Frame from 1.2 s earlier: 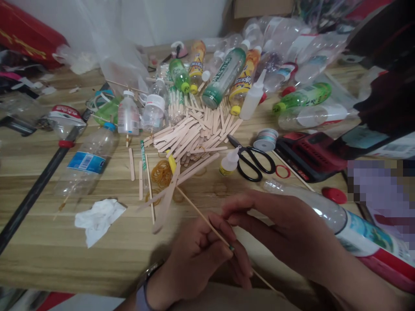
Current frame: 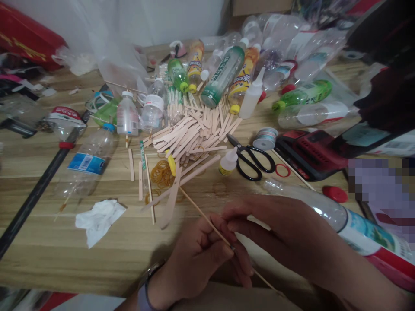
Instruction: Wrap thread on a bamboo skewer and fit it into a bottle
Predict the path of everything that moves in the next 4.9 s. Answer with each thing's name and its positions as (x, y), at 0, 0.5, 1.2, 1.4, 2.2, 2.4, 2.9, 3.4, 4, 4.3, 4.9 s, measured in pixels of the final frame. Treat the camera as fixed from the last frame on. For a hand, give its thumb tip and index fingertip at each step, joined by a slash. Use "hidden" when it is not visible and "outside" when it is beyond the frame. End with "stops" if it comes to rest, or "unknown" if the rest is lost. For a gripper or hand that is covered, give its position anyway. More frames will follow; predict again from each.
bamboo skewer with craft-stick propeller: (231, 246) (231, 244) (224, 232) (224, 234) (226, 235) (227, 236) (228, 241) (230, 242) stops
thin green thread: (232, 247) (232, 245) (224, 233) (224, 235) (228, 237) (228, 238) (229, 242) (231, 243) stops
left hand: (234, 245)/(233, 248) (229, 243)/(231, 236) (221, 231)/(223, 228) (221, 230)/(223, 231) (224, 232)/(224, 228) (227, 237)/(224, 224) (235, 242)/(225, 221) (236, 246)/(227, 223) (237, 246)/(229, 225) (240, 252)/(228, 225) (240, 251)/(228, 225)
right hand: (233, 216)/(228, 230) (265, 209)/(252, 226) (234, 257)/(232, 269) (237, 257)/(234, 273) (243, 260)/(244, 279) (244, 261)/(245, 280) (244, 264)/(250, 283) (246, 263)/(250, 280) (246, 266)/(248, 280) stops

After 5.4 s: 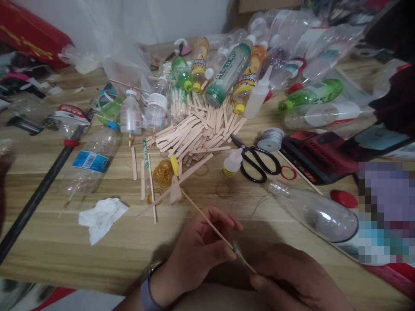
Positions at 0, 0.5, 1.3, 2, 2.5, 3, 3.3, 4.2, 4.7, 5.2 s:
bamboo skewer with craft-stick propeller: (233, 249) (234, 249) (234, 250) (231, 252) (232, 234) (234, 227) (231, 226) (230, 235) (231, 237) (233, 233)
thin green thread: (235, 250) (235, 250) (235, 251) (233, 253) (233, 236) (235, 228) (232, 227) (232, 236) (233, 238) (234, 234)
left hand: (244, 256)/(231, 230) (244, 254)/(230, 231) (247, 255)/(229, 231) (240, 255)/(229, 229) (236, 234)/(226, 226) (232, 230)/(226, 227) (231, 228)/(228, 227) (235, 232)/(229, 228) (229, 217)/(222, 219) (209, 207)/(209, 235)

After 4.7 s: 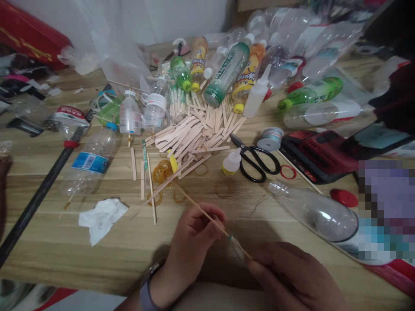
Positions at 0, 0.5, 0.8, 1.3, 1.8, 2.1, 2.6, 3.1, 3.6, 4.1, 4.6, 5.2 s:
bamboo skewer with craft-stick propeller: (230, 237) (232, 233) (232, 232) (229, 227) (227, 226) (227, 228) (227, 226) (226, 228) (227, 231) (227, 232) (228, 232) (234, 225)
thin green thread: (231, 238) (233, 234) (233, 234) (229, 229) (228, 228) (227, 229) (227, 228) (227, 229) (228, 232) (227, 233) (228, 233) (235, 227)
left hand: (228, 217)/(221, 219) (208, 207)/(208, 235) (216, 212)/(210, 228) (226, 229)/(224, 230) (226, 229)/(222, 232) (225, 231)/(219, 236) (226, 229)/(222, 233) (224, 229)/(220, 236) (226, 231)/(220, 238) (226, 232)/(221, 238) (226, 232)/(223, 239) (216, 215)/(218, 208)
right hand: (250, 259)/(249, 277) (250, 255)/(250, 276) (250, 254)/(249, 274) (248, 251)/(249, 265) (249, 252)/(248, 265) (250, 255)/(246, 266) (251, 251)/(248, 264) (252, 254)/(246, 264) (251, 257)/(248, 267) (249, 258)/(251, 273) (250, 258)/(251, 272) (253, 250)/(250, 262)

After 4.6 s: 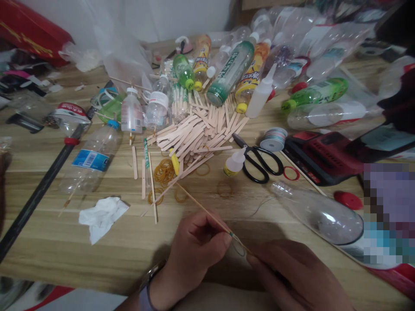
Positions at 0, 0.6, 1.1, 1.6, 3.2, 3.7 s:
bamboo skewer with craft-stick propeller: (231, 233) (237, 226) (214, 237) (179, 199) (169, 158) (129, 154)
thin green thread: (231, 234) (238, 228) (215, 238) (179, 201) (169, 159) (126, 154)
large clear bottle with red label: (362, 235) (362, 235) (362, 235) (362, 235) (411, 310) outside
left hand: (230, 233)/(226, 240) (219, 215)/(221, 208) (190, 213)/(197, 218) (133, 181)/(153, 186) (89, 116)/(72, 116) (34, 123)/outside
right hand: (254, 260)/(253, 274) (256, 252)/(253, 264) (285, 224)/(252, 206) (258, 247)/(242, 243) (341, 283)/(328, 214) outside/(335, 238)

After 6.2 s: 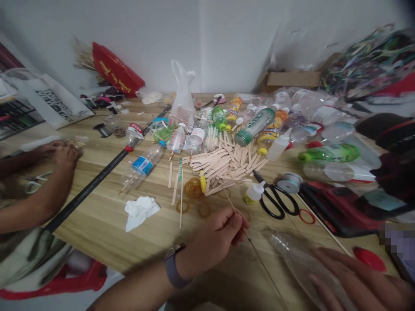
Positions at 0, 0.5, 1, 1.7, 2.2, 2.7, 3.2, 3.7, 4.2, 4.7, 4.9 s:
bamboo skewer with craft-stick propeller: (249, 238) (240, 229) (240, 227) (238, 227) (225, 209) (224, 208) (231, 216) (250, 239) (260, 253) stops
thin green thread: (250, 240) (241, 230) (240, 229) (240, 230) (225, 209) (222, 206) (229, 216) (250, 240) (262, 256) stops
large clear bottle with red label: hidden (379, 298) outside outside stops
red bottle cap: (370, 259) (370, 259) (370, 259) (377, 266) (363, 293) outside outside (294, 291) (269, 268) stops
left hand: (242, 212)/(245, 230) (239, 207)/(235, 221) (241, 209)/(234, 221) (236, 205)/(233, 218) (221, 188)/(215, 195) (214, 187)/(216, 197) (224, 196)/(219, 203) (243, 217)/(238, 228) (251, 230)/(255, 246) (255, 236)/(257, 255) (257, 237)/(258, 260)

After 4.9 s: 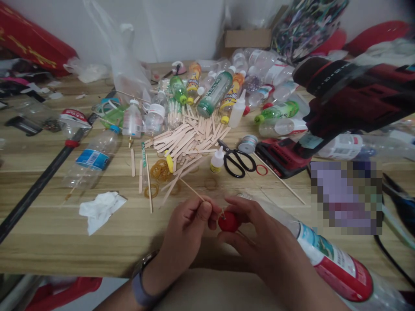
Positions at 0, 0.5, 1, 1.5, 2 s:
left hand: (214, 199)/(217, 218) (216, 203)/(220, 223) (209, 199)/(218, 213) (220, 209)/(220, 208) (224, 212)/(225, 215)
right hand: (227, 225)/(223, 202) (228, 229)/(225, 209) (231, 228)/(227, 211) (236, 221)/(229, 228) (236, 222)/(227, 231)

